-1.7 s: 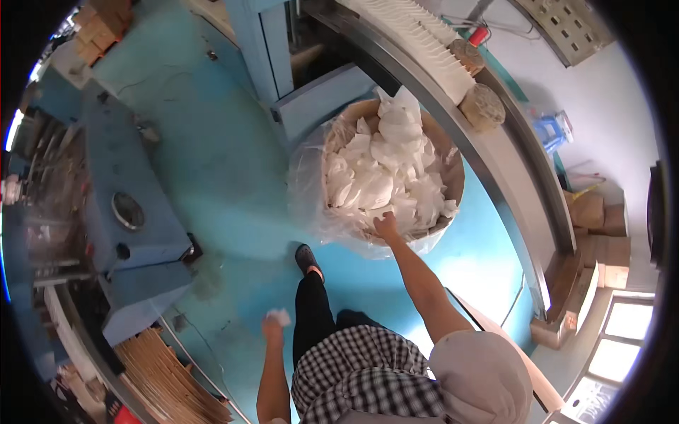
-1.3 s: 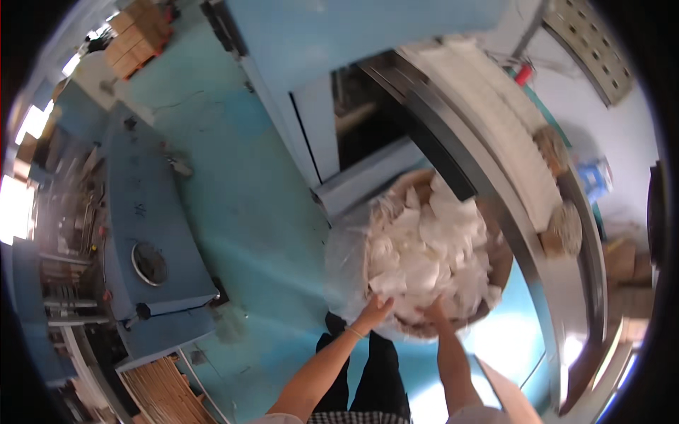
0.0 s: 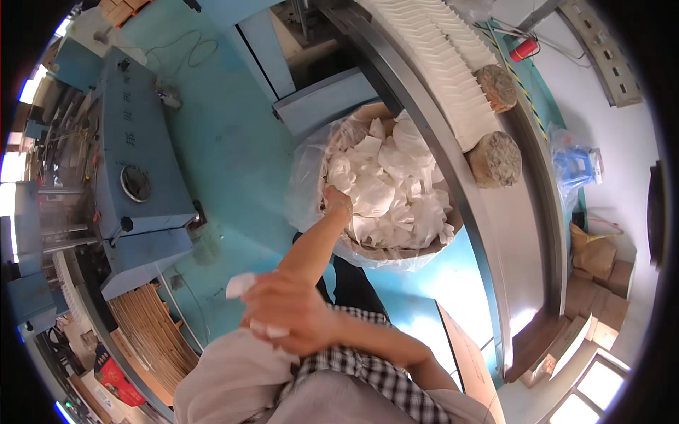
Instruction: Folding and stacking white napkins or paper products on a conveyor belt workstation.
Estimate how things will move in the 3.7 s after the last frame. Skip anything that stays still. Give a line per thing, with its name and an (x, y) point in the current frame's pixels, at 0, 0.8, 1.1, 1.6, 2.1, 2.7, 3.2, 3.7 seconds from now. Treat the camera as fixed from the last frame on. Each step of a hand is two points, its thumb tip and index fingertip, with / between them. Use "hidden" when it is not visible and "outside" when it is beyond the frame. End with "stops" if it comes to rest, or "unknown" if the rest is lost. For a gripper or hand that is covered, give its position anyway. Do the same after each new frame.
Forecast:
loose white napkin wad: (250, 295) (364, 194) (263, 213) (345, 308) (327, 197) (357, 309) (340, 250) (309, 245)
left hand: (344, 209)/(342, 205) (320, 153)/(330, 150) (317, 127)/(331, 136) (355, 150)/(354, 141) (325, 194)/(336, 185) (349, 285)/(367, 279) (319, 217)/(342, 235) (337, 225)/(336, 223)
right hand: (270, 314)/(258, 300) (363, 185)/(352, 179) (308, 243)/(291, 236) (351, 298)/(342, 277) (323, 196)/(318, 185) (297, 132)/(299, 138) (317, 138)/(310, 150) (309, 207)/(315, 206)

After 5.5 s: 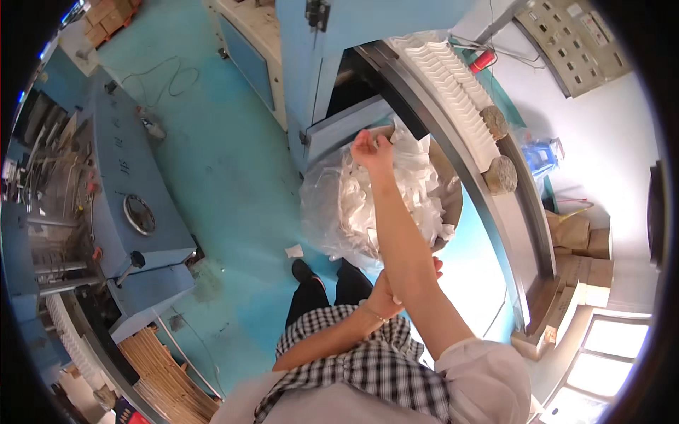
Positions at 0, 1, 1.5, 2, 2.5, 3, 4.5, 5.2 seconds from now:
loose white napkin wad: (401, 296) (487, 237) hidden hidden hidden hidden hidden hidden
brown cylindrical stone weight: (493, 123) (493, 123) (497, 132) (516, 153) stops
stack of folded white napkins: hidden hidden hidden (494, 119) (490, 118) (491, 121) outside outside
left hand: (421, 271)/(440, 261) (424, 189)/(414, 195) (515, 150)/(516, 142) (490, 119)/(491, 110) (479, 112)/(478, 105) (479, 105)/(482, 98) outside outside
right hand: (394, 134)/(387, 134) (486, 239)/(487, 224) (507, 141)/(524, 125) (513, 114)/(512, 132) (496, 98)/(511, 115) (495, 108)/(510, 115) outside outside

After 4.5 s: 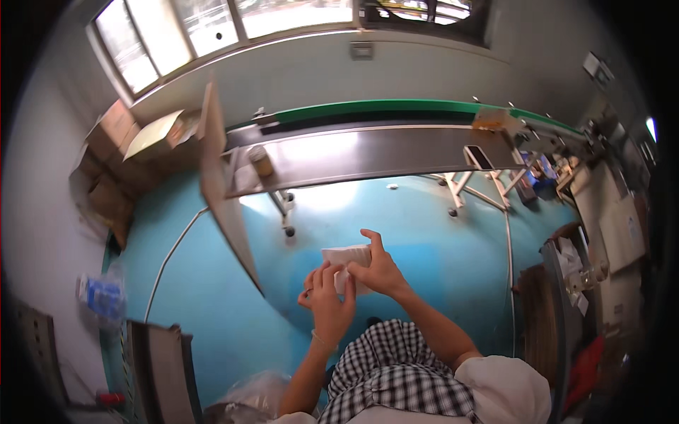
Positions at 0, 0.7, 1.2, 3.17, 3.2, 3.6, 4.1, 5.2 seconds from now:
stack of folded white napkins: (347, 266) (346, 149) (348, 149) hidden hidden hidden hidden hidden
left hand: (345, 281)/(336, 269) (339, 157)/(331, 156) (353, 146)/(332, 142) (336, 172)/(332, 160) (333, 186)/(329, 175) (257, 316)/(250, 313) outside outside
right hand: (348, 267)/(361, 235) (354, 145)/(357, 146) (357, 146)/(359, 152) (371, 145)/(370, 147) (360, 151)/(360, 152) (271, 289)/(271, 290) outside outside

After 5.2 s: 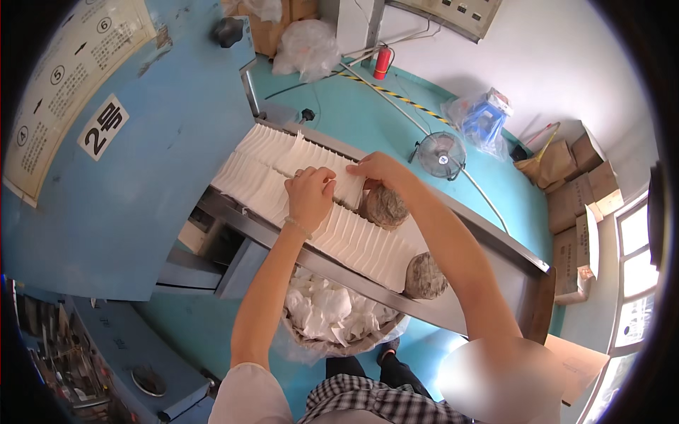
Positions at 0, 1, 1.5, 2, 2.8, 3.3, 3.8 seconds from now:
brown cylindrical stone weight: (384, 206) (356, 190) (363, 209) stops
stack of folded white napkins: (348, 185) (398, 206) (358, 286) (331, 326) (342, 332) (511, 394) hidden
left hand: (330, 184)/(330, 178) (333, 188)/(336, 188) (349, 267)/(345, 271) (327, 313)/(318, 307) (314, 320)/(323, 314) (489, 392)/(482, 399) (460, 374)/(457, 378)
right hand: (344, 168)/(354, 175) (412, 198)/(405, 194) (352, 256)/(358, 237) (337, 304)/(328, 288) (357, 345)/(360, 313) (507, 391)/(507, 380) (541, 404)/(539, 410)

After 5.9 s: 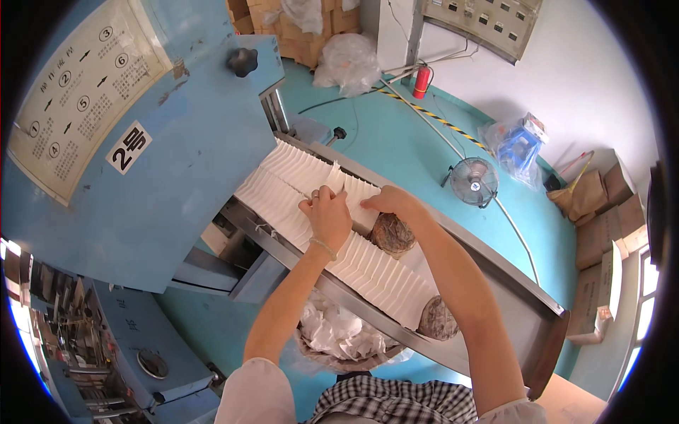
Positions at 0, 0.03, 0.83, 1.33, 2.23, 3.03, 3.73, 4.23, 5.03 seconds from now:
stack of folded white napkins: (360, 204) (360, 203) (361, 204) (463, 214) hidden outside stops
left hand: (341, 204)/(345, 196) (342, 203)/(346, 195) (346, 205)/(343, 196) (462, 260)/(483, 244) unknown
right hand: (358, 201)/(382, 210) (358, 201)/(382, 210) (369, 206)/(377, 205) (471, 247)/(471, 225) outside outside outside outside unknown

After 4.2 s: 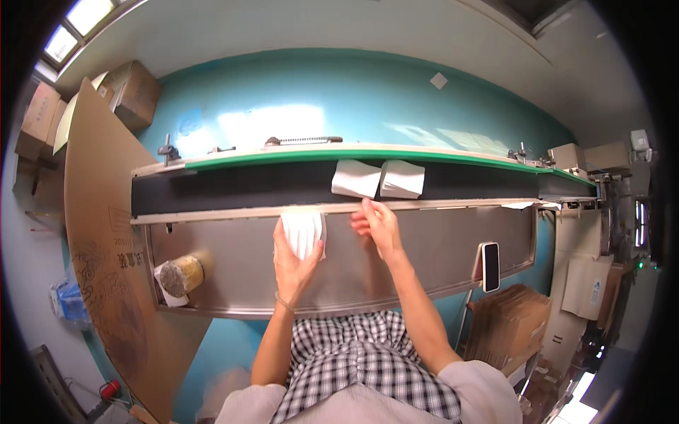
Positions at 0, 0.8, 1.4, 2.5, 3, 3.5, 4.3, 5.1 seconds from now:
stack of folded white napkins: (303, 232) (307, 234) (318, 233) (301, 230) (325, 226) (317, 227) (306, 226) (169, 271)
small bundle of folded napkins: (355, 178) (361, 178) (460, 179) (460, 179) (460, 179) (460, 179) (460, 179) hidden
small bundle of folded napkins: hidden hidden hidden hidden hidden (347, 178) (347, 178) (387, 167)
left hand: (317, 242)/(280, 218) (319, 245)/(286, 218) (324, 242)/(287, 218) (311, 241)/(289, 217) (319, 237)/(307, 217) (326, 240)/(308, 216) (311, 238)/(297, 217) (189, 283)/(171, 269)
right hand: (362, 203)/(361, 206) (361, 182)/(375, 174) (327, 229)/(337, 219) (360, 200)/(359, 206) (327, 218)/(333, 208) (345, 209)/(347, 209) (311, 221)/(305, 219) (401, 174)/(401, 168)

